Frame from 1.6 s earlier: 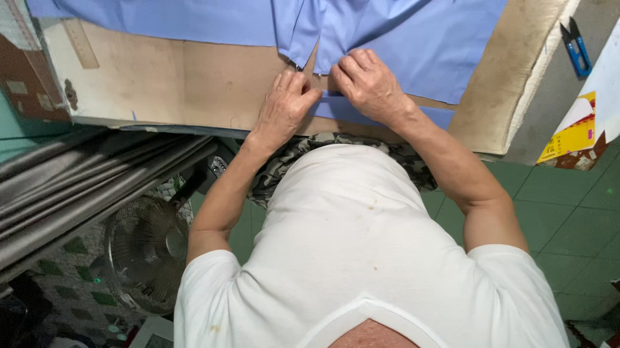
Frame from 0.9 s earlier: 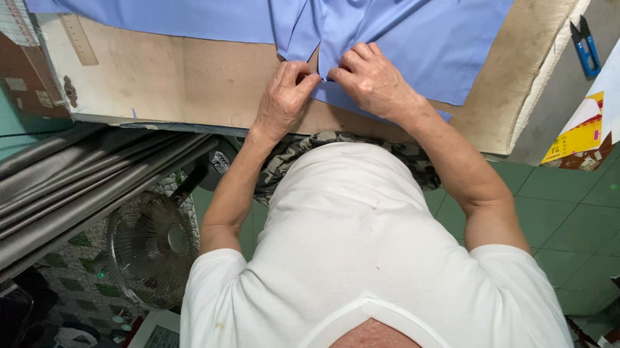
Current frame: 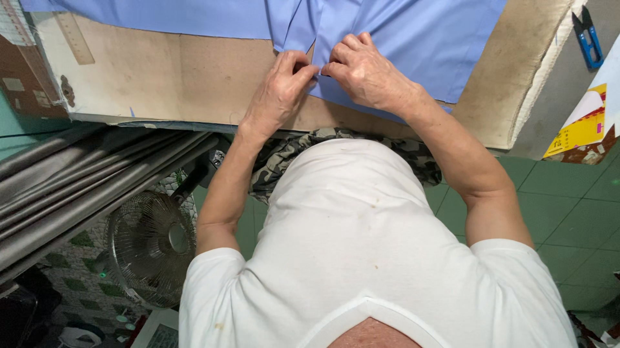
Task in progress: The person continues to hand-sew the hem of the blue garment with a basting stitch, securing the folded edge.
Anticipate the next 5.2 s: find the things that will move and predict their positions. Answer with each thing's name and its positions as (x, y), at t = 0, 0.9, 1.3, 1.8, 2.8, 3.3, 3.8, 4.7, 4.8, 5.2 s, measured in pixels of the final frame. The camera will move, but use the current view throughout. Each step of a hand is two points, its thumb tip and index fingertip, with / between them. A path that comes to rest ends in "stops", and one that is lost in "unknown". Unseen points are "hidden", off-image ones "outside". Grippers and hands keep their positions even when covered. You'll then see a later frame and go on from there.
blue garment: (358, 19) (344, 31) (345, 33) (346, 32) (355, 36) (363, 35) (367, 36) (376, 37) stops
blue fabric strip: (354, 102) (383, 101) (381, 102) (381, 101) (362, 94) (368, 94) stops
left hand: (311, 81)/(314, 73) (320, 80)/(313, 73) (319, 81)/(315, 73) (318, 75)/(313, 72) (428, 104)/(429, 107) (425, 102)/(432, 109) (443, 113)/(435, 97) (425, 93)/(429, 96) (421, 96)/(423, 101) (425, 99)/(425, 104)
right hand: (332, 72)/(326, 72) (443, 123)/(454, 113) (439, 114)/(445, 112) (445, 113)/(449, 118) (463, 87)/(465, 93) (460, 89)/(462, 89) (461, 88)/(468, 88) (457, 91)/(469, 92) stops

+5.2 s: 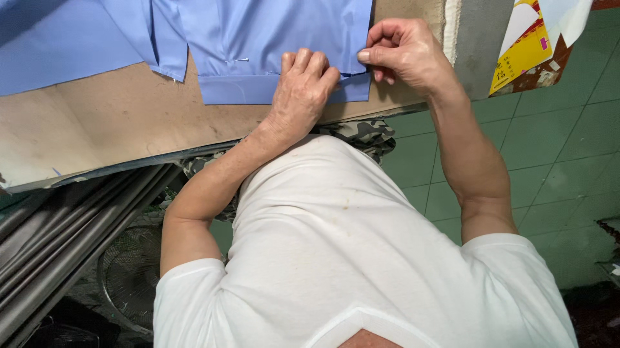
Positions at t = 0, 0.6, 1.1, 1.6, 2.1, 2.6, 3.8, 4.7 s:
blue garment: (242, 29) (244, 31) (247, 34) (245, 37) (243, 37) (241, 38) (237, 38) (228, 42)
blue fabric strip: (268, 90) (268, 90) (319, 92) (310, 94) (307, 94) (297, 95) (279, 95) (259, 95)
left hand: (326, 76)/(327, 82) (324, 76)/(329, 84) (318, 93)/(299, 88) (305, 91)/(292, 93) (290, 84)/(290, 91) (287, 96)/(278, 90) (251, 86)/(252, 87) (179, 68)/(189, 70)
right hand: (356, 59)/(366, 57) (366, 63)/(373, 67) (364, 52)/(371, 47) (319, 68)/(328, 67) (325, 74)/(326, 75) (304, 75)/(304, 74) (287, 81)/(286, 76) (266, 91)/(262, 89)

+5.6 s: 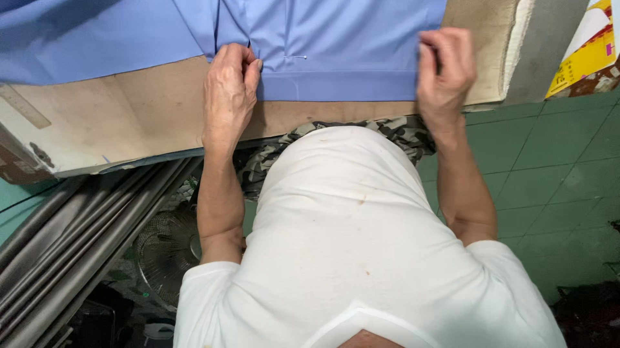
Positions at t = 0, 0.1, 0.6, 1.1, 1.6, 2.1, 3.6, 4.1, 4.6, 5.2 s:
blue garment: (300, 29) (304, 28) (298, 17) (302, 13) (294, 26) (278, 28) (239, 24) (239, 24) (239, 24) (256, 21)
blue fabric strip: (341, 87) (344, 86) (312, 87) (317, 87) (352, 88) (373, 85) (352, 83) (352, 83) (352, 83) (373, 89)
left hand: (256, 67)/(251, 72) (257, 65)/(249, 64) (398, 76)/(393, 70) (391, 70)/(399, 70) (349, 80)/(348, 77) (266, 87)/(247, 78) (281, 87)/(282, 78) (258, 92)/(241, 88) (261, 87)/(252, 82) (255, 83)/(247, 75)
right hand: (426, 46)/(424, 40) (433, 54)/(433, 48) (447, 60)/(445, 53) (435, 65)/(429, 62) (419, 75)/(417, 72) (287, 75)/(280, 76) unknown

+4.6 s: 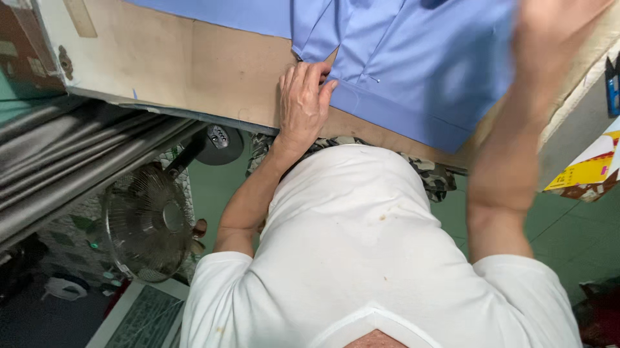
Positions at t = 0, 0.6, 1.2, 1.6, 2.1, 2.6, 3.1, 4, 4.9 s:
blue garment: (373, 34) (381, 31) (379, 29) (378, 30) (383, 32) (382, 33) (382, 35) (380, 32) (384, 45)
blue fabric strip: (397, 118) (414, 127) (410, 124) (409, 125) (409, 127) (412, 128) (413, 128) (409, 126) (406, 123)
right hand: outside (364, 85)/(354, 78) (356, 77)/(348, 73) (358, 78)/(349, 73) (361, 78)/(350, 73) (363, 78)/(355, 74) (360, 80)/(355, 75) (354, 73)/(347, 71) (356, 93)/(352, 89)

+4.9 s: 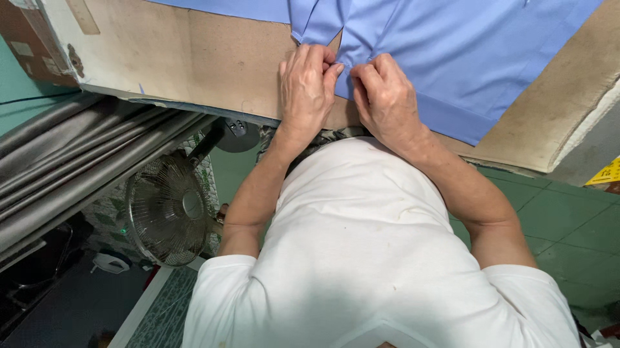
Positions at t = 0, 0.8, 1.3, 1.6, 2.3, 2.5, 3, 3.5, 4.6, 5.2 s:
left hand: (341, 68)/(332, 70) (340, 78)/(337, 59) (340, 78)/(335, 57) (338, 77)/(334, 56) (340, 78)/(333, 59) (341, 77)/(333, 61) stops

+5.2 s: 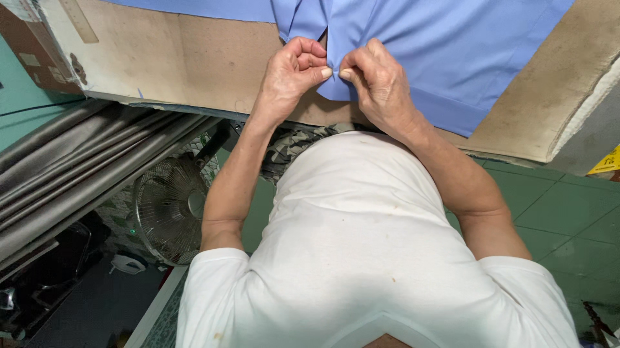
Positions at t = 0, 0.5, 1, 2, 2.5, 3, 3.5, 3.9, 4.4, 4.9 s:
blue garment: (376, 21) (374, 28) (370, 27) (378, 31) (347, 27) (369, 11) outside stops
left hand: (332, 75)/(324, 60) (323, 70)/(318, 56) (311, 69)/(308, 52) (415, 91)/(431, 86) (435, 52)/(443, 53) (393, 66)/(410, 65) (399, 103)/(412, 94) (404, 102)/(407, 94) (399, 99)/(402, 96) (393, 100)/(405, 91)
right hand: (346, 72)/(348, 78) (359, 74)/(359, 77) (367, 79)/(360, 85) (515, 76)/(523, 71) (478, 70)/(476, 66) (466, 84)/(466, 80) outside unknown

